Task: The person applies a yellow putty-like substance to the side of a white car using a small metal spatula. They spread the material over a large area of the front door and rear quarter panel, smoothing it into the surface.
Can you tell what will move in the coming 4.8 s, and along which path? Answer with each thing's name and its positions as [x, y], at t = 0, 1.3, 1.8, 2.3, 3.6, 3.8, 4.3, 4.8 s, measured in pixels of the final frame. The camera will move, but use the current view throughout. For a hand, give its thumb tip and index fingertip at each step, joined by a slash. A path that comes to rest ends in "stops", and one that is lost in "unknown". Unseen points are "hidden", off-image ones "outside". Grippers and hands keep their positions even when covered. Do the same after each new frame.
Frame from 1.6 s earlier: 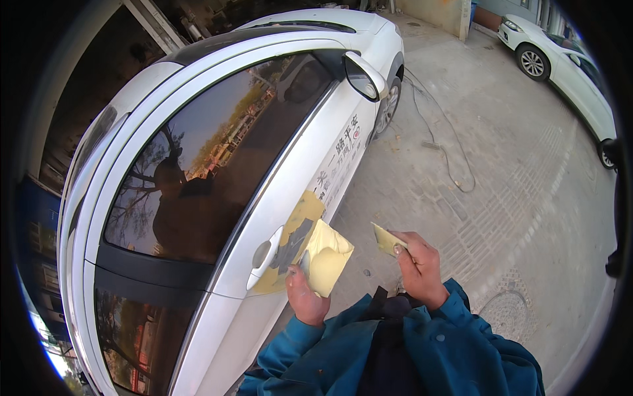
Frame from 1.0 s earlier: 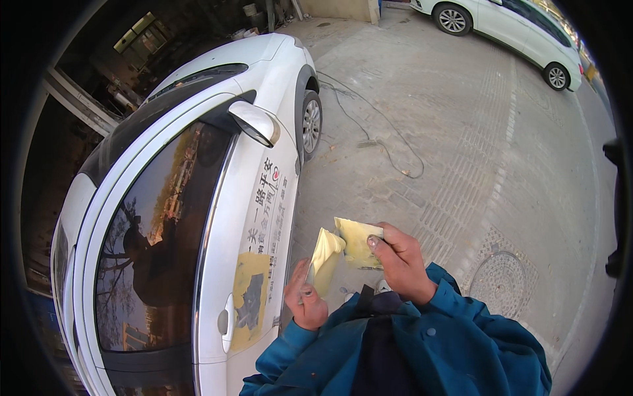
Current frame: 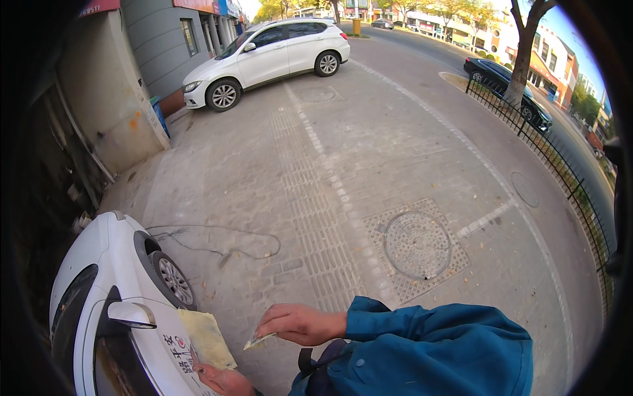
wide metal blade with a mound of yellow putty: [207, 339] [237, 354] [224, 359] [215, 363] [212, 335] [211, 352] [225, 342] [238, 341]
small metal spatula: [259, 340] [235, 326] [242, 319] [240, 341] [235, 316] [243, 288] [234, 300] [217, 324]
left hand: [192, 365]/[189, 347] [217, 367]/[218, 344] [207, 373]/[209, 350] [201, 375]/[201, 353] [200, 353]/[209, 342] [206, 363]/[209, 362] [210, 355]/[219, 347] [226, 355]/[232, 344]
right hand: [275, 334]/[260, 333] [258, 339]/[237, 318] [258, 336]/[239, 315] [260, 347]/[242, 335] [254, 312]/[237, 320] [247, 283]/[239, 286] [232, 292]/[232, 296] [214, 317]/[215, 321]

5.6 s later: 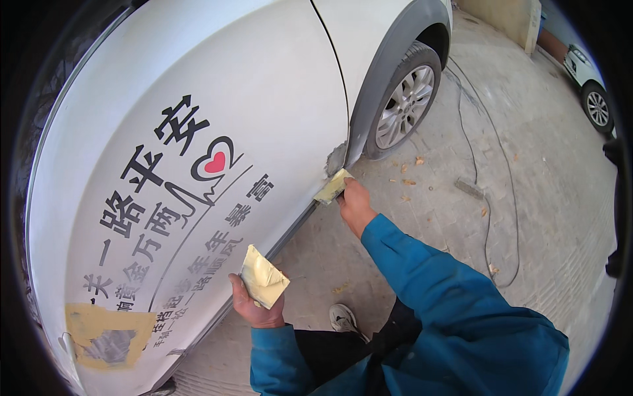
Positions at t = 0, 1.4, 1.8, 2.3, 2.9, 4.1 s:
wide metal blade with a mound of yellow putty: [262, 277] [273, 293] [273, 295] [280, 252] [277, 251] [261, 261]
small metal spatula: [333, 187] [329, 184] [323, 164] [333, 207] [319, 263] [334, 155]
left hand: [224, 274]/[248, 253] [222, 296]/[248, 271] [221, 297]/[246, 272] [241, 263]/[266, 242] [248, 270]/[266, 248] [229, 277]/[249, 253]
right hand: [346, 177]/[340, 177] [340, 176]/[335, 176] [325, 154]/[321, 155] [344, 211]/[334, 203] [344, 270]/[324, 263] [327, 166]/[336, 150]

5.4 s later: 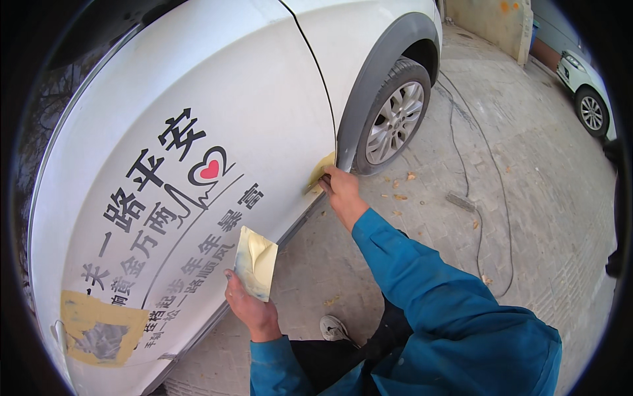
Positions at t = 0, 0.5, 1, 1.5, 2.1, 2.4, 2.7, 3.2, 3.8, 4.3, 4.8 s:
wide metal blade with a mound of yellow putty: [255, 262] [262, 262] [264, 264] [261, 266] [259, 268] [259, 268] [260, 269] [279, 260] [284, 255] [251, 262] [249, 266]
small metal spatula: [318, 179] [333, 170] [345, 168] [342, 173] [338, 182] [340, 184] [340, 194] [322, 209] [323, 231] [335, 236] [328, 197]
left hand: [223, 273]/[245, 255] [228, 270]/[249, 256] [231, 272]/[251, 259] [228, 275]/[248, 264] [225, 278]/[246, 268] [226, 278]/[245, 267] [226, 278]/[246, 266] [244, 266]/[268, 254] [251, 266]/[271, 250] [224, 274]/[238, 253] [222, 278]/[236, 258]
right hand: [327, 168]/[325, 168] [348, 166]/[343, 166] [353, 174]/[350, 164] [346, 179]/[343, 168] [343, 185]/[339, 174] [344, 189]/[341, 179] [344, 199]/[344, 197] [338, 215]/[329, 200] [346, 248]/[325, 233] [343, 237]/[333, 228] [338, 191]/[334, 190]

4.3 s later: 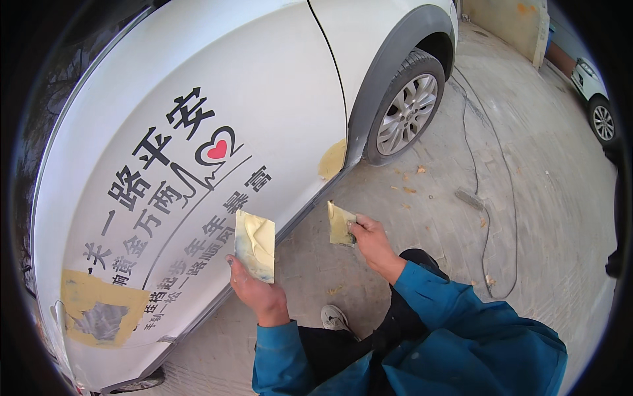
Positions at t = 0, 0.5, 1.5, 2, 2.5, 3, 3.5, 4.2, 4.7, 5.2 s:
wide metal blade with a mound of yellow putty: [255, 246] [253, 250] [255, 249] [263, 249] stops
small metal spatula: [341, 224] [336, 185] [323, 175] [350, 187] [351, 174] [348, 179] [346, 182] [347, 192] [344, 191] [331, 181]
right hand: [349, 225]/[339, 215] [347, 179]/[343, 178] [330, 162]/[328, 162] [355, 186]/[353, 184] [359, 178]/[356, 169] [353, 183]/[351, 174] [353, 184]/[351, 179] [352, 189]/[353, 190] [349, 186]/[347, 188] [340, 175]/[335, 174]

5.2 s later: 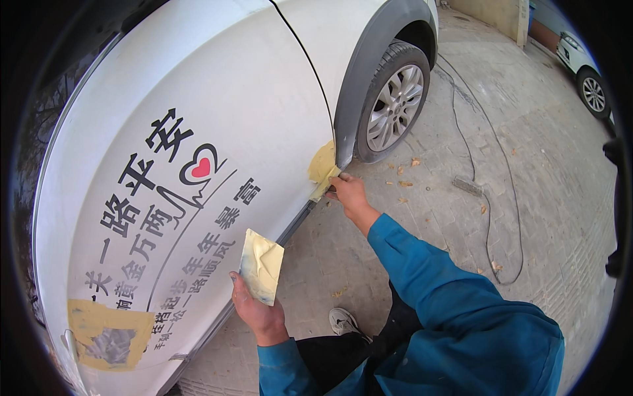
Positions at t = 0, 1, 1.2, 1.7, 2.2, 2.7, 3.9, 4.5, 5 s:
small metal spatula: [324, 184] [325, 167] [320, 162] [296, 255] [340, 162] [312, 167] [318, 176] [350, 182] [344, 167]
right hand: [332, 177]/[327, 176] [321, 163]/[319, 163] [315, 165]/[315, 161] [313, 260]/[298, 246] [345, 170]/[345, 158] [313, 182]/[316, 167] [322, 163]/[319, 163] [359, 183]/[357, 181] [353, 171]/[350, 163]

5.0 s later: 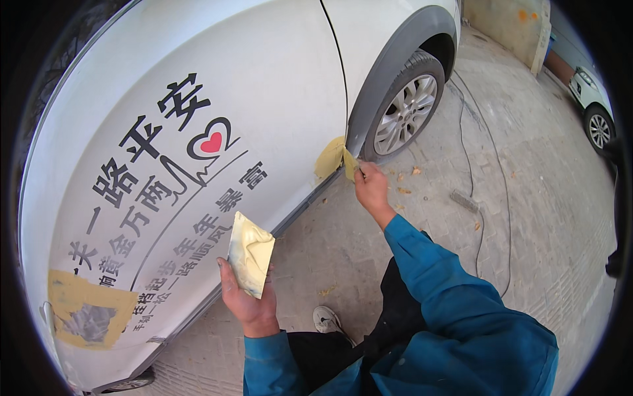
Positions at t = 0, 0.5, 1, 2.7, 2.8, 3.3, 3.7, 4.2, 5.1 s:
wide metal blade with a mound of yellow putty: [250, 253] [248, 256] [250, 254] [260, 259] [255, 264] [247, 366] [250, 395] [109, 378] [48, 305]
small metal spatula: [350, 165] [346, 174] [346, 187] [348, 250] [347, 252] [249, 350] [285, 392] [282, 277] [270, 350]
left hand: [217, 262]/[233, 244] [213, 265]/[232, 245] [216, 262]/[231, 245] [230, 274]/[254, 253] [225, 280]/[249, 258] [235, 392]/[242, 370] outside/[249, 394] outside/[107, 380] unknown
right hand: [358, 170]/[356, 162] [353, 178]/[352, 174] [352, 183]/[355, 185] [357, 237]/[345, 232] [356, 238]/[343, 234] [277, 344]/[251, 351] [307, 385]/outside [289, 268]/[270, 255] [276, 348]/[267, 336]

